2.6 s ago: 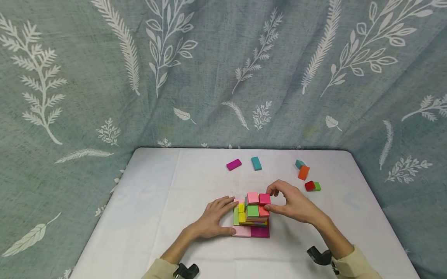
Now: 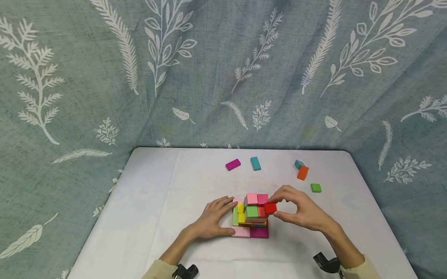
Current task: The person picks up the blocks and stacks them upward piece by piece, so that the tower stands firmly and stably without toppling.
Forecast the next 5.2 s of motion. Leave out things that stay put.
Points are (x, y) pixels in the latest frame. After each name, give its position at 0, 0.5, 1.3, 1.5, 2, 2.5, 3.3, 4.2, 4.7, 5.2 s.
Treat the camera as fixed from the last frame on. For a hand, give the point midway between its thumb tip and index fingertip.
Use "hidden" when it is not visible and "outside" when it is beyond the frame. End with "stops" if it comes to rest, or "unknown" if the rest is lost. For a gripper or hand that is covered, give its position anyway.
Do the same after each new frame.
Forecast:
green square block: (316, 188) (316, 188) (316, 188) (316, 188) (314, 188) (284, 185) (254, 210) stops
right hand: (263, 209) (258, 212) (293, 184) (305, 184) (304, 187) (274, 187) (243, 211) (243, 206) (260, 171) (254, 167)

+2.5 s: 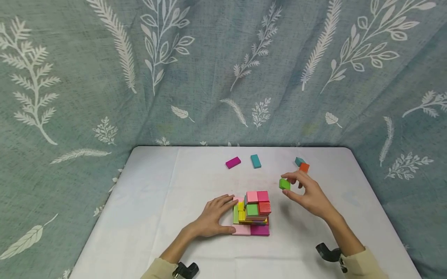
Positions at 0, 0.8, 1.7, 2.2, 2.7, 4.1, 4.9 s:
green square block: (284, 184) (254, 208) stops
teal rectangular block: (256, 161) (256, 161) (256, 161) (256, 161) (256, 161) (259, 193) (258, 195)
right hand: (274, 185) (243, 210) (243, 205) (260, 169) (254, 165) (256, 192) (263, 190)

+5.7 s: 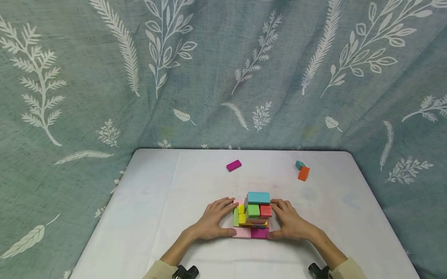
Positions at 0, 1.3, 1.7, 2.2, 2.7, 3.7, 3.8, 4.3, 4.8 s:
magenta rectangular block: (234, 166) (237, 167) (248, 174) (256, 210) stops
left hand: (228, 214) (224, 167) (231, 176) (239, 210) (242, 209) (228, 211) stops
right hand: (257, 219) (258, 218) (258, 218) (258, 218) (258, 218) (258, 218) (258, 218) (267, 204) (298, 170)

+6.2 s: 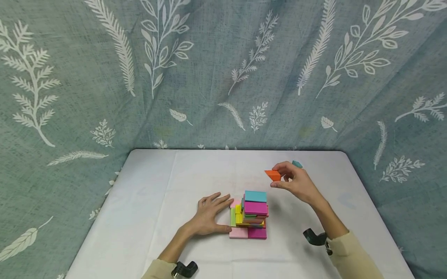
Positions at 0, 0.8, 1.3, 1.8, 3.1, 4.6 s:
orange triangular block: (274, 175) (256, 194) stops
teal triangular block: (297, 164) (297, 164) (297, 164) (297, 164) (287, 164) hidden
right hand: (264, 178) (246, 197) (245, 197) (249, 189) (273, 163) unknown

